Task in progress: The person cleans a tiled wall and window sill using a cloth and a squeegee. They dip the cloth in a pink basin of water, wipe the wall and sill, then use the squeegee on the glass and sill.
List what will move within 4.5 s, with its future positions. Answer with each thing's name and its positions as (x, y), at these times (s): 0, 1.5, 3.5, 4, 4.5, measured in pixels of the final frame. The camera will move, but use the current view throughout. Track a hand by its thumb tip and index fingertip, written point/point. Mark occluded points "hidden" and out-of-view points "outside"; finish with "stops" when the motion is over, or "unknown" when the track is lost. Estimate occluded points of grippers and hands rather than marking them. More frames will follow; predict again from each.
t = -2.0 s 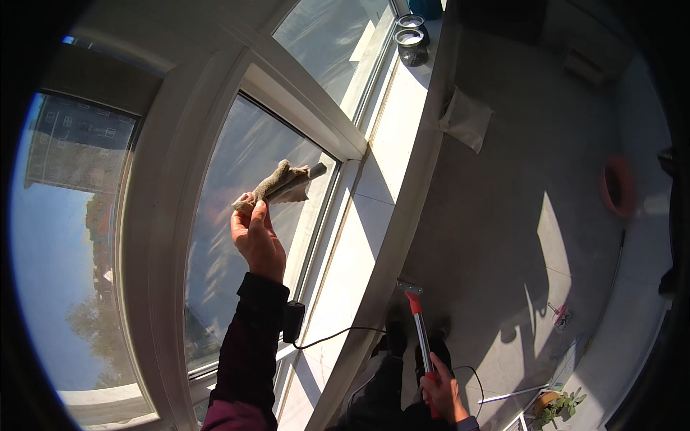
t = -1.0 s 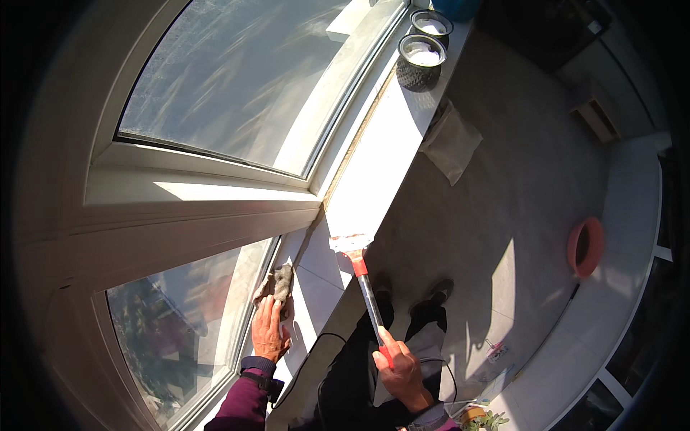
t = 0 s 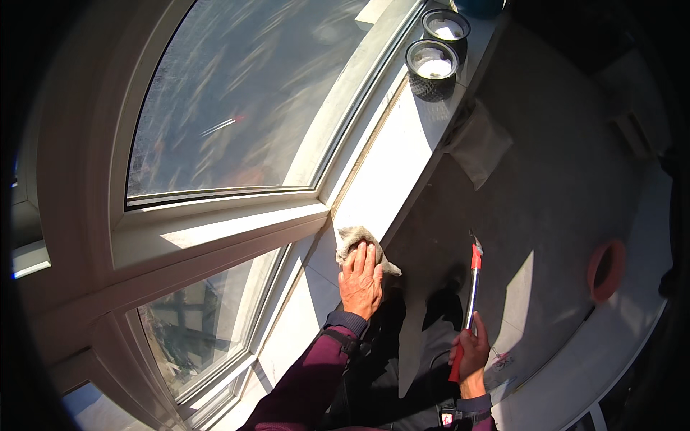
gray and pink cleaning cloth: (361, 244) (331, 211) (292, 218) (257, 222) (327, 213)
red and metal squeegee scraper: (472, 300) (542, 233) (541, 219) (557, 218) (553, 234)
left hand: (379, 266)/(367, 243) (364, 214)/(336, 203) (297, 235)/(293, 220) (264, 239)/(254, 228) (341, 223)/(336, 219)
right hand: (464, 332)/(475, 314) (549, 258)/(549, 243) (548, 243)/(545, 232) (565, 241)/(563, 230) (559, 257)/(559, 245)

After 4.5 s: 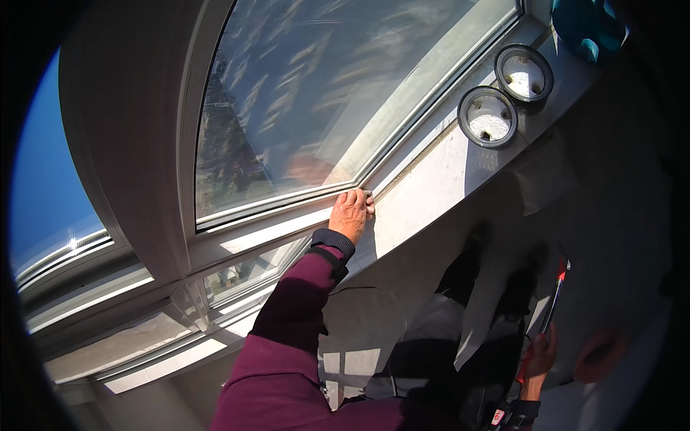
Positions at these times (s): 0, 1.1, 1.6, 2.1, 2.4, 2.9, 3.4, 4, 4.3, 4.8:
gray and pink cleaning cloth: (368, 201) (376, 204) (447, 158) (386, 198) (431, 154) (372, 231) stops
red and metal squeegee scraper: (551, 310) (555, 306) (530, 291) (542, 296) (552, 307) (519, 262) (416, 229) (432, 236) (418, 248) (442, 259)
left hand: (376, 215)/(375, 208) (373, 213)/(367, 200) (444, 176)/(442, 149) (381, 204)/(373, 186) (428, 169)/(424, 146) (380, 245)/(368, 229) (385, 250)/(371, 233) (385, 249)/(370, 231) (385, 250)/(372, 232) (377, 247)/(370, 233)
right hand: (540, 335)/(551, 323) (543, 334)/(556, 318) (520, 325)/(535, 305) (532, 330)/(545, 309) (539, 342)/(553, 322) (522, 323)/(534, 289) (436, 279)/(434, 250) (455, 282)/(447, 255) (445, 292)/(435, 270) (468, 304)/(460, 279)

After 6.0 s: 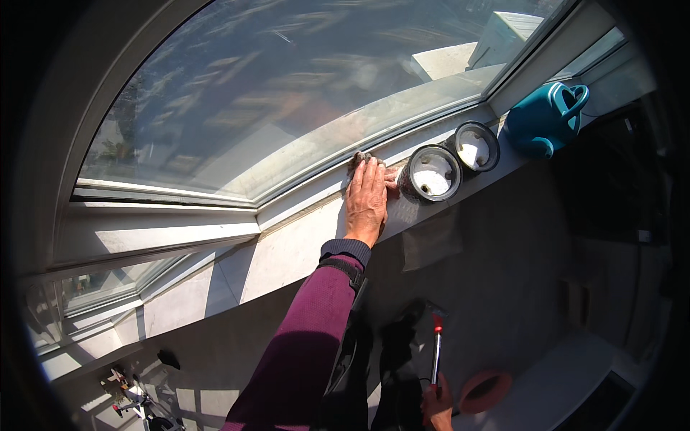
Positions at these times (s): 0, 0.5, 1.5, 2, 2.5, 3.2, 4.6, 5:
gray and pink cleaning cloth: (382, 172) (273, 252) (201, 297) (380, 222) (262, 268) (252, 276) (260, 274) (376, 213)
red and metal squeegee scraper: (436, 358) (418, 355) (413, 358) (417, 356) (407, 318) (372, 290) (376, 280) (412, 356)
left hand: (383, 188)/(381, 166) (280, 264)/(263, 244) (216, 305)/(206, 291) (375, 249)/(387, 225) (256, 277)/(257, 261) (245, 285)/(249, 268) (250, 281)/(260, 265) (375, 241)/(381, 218)
right hand: (432, 386)/(431, 385) (416, 388)/(423, 373) (406, 391)/(417, 373) (404, 392)/(416, 376) (393, 374)/(407, 348) (333, 339)/(356, 319) (338, 335)/(362, 314) (389, 391)/(406, 375)

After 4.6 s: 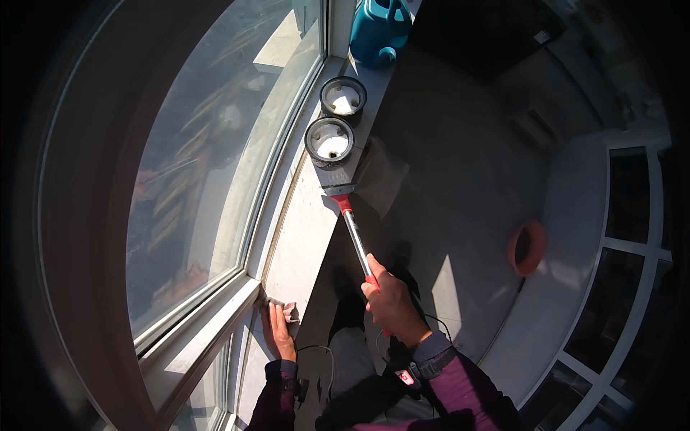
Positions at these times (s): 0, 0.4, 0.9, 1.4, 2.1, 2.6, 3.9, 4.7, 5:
gray and pink cleaning cloth: (287, 311) (320, 199) (288, 286) (308, 185) (261, 387) (286, 297) outside outside outside
red and metal squeegee scraper: (357, 241) (436, 268) (430, 281) (447, 277) (376, 333) (444, 327) (323, 426) (334, 411) (324, 417)
left hand: (285, 323)/(281, 306) (336, 218)/(326, 199) (299, 291)/(284, 278) (335, 196)/(313, 183) (275, 380)/(258, 382) (311, 306)/(286, 300) outside outside outside
right hand: (368, 298)/(370, 270) (443, 306)/(445, 284) (444, 308)/(441, 290) (457, 301)/(456, 283) (400, 358)/(393, 337) (454, 348)/(456, 328) outside (353, 424)/(353, 417) (342, 428)/(336, 418)

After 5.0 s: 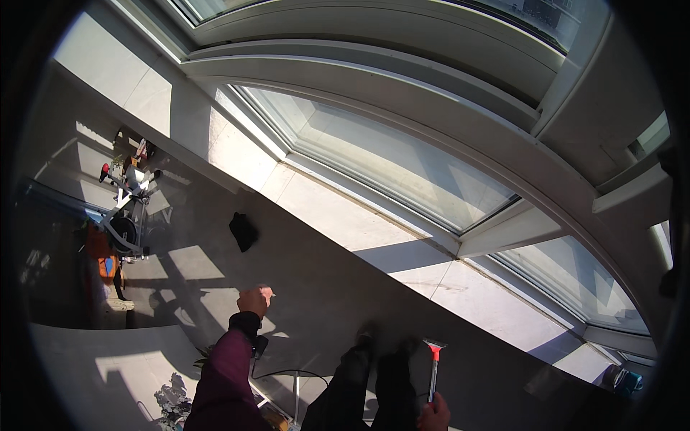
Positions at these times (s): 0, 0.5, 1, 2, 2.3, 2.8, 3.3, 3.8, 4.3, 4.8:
gray and pink cleaning cloth: (266, 293) (405, 234) (337, 183) (294, 309) (256, 304) (200, 278) (168, 240) (105, 206) (126, 225) (68, 235)
red and metal squeegee scraper: (433, 379) (418, 360) (341, 318) (400, 343) (441, 350) (443, 338) (410, 273) (249, 158) hidden hidden
left hand: (266, 297)/(265, 294) (409, 259)/(410, 240) (336, 195)/(340, 180) (292, 304)/(295, 304) (240, 311)/(247, 303) (179, 268)/(191, 259) (158, 234)/(161, 236) (99, 207)/(104, 204) (115, 223)/(125, 211) (112, 308)/(113, 307)
right hand: (426, 406)/(430, 394) (414, 387)/(420, 373) (342, 346)/(348, 333) (395, 383)/(400, 366) (443, 400)/(452, 374) (460, 390)/(466, 378) (450, 376)/(457, 363) (370, 337)/(375, 310) unknown

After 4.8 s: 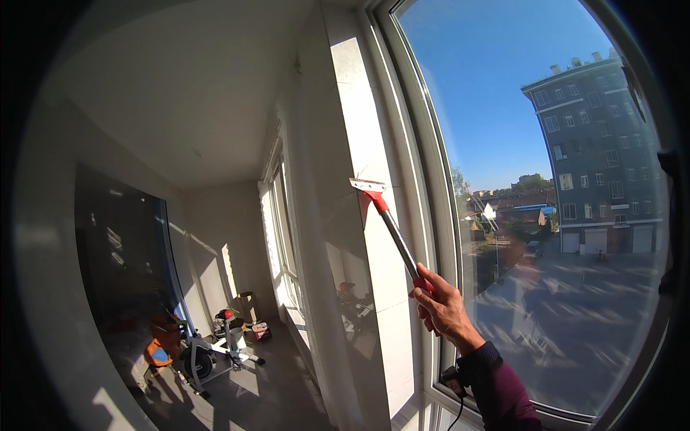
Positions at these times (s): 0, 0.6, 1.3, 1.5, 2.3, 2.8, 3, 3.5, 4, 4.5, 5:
gray and pink cleaning cloth: outside (246, 392) (355, 178) (370, 283) (395, 219) (411, 375) (409, 345) (409, 294) (403, 387) (390, 257) outside
red and metal squeegee scraper: (400, 244) hidden hidden hidden outside outside outside outside outside outside (435, 372)
left hand: outside (240, 384)/(246, 380) (361, 186)/(335, 158) (383, 286)/(351, 258) (401, 237)/(397, 207) (413, 381)/(421, 367) (404, 349)/(410, 335) (403, 310)/(406, 290) (392, 389)/(399, 374) (377, 262)/(377, 252) (352, 426)/(358, 423)
right hand: (415, 290)/(420, 266) outside outside outside outside outside outside outside outside outside (441, 419)/(449, 399)

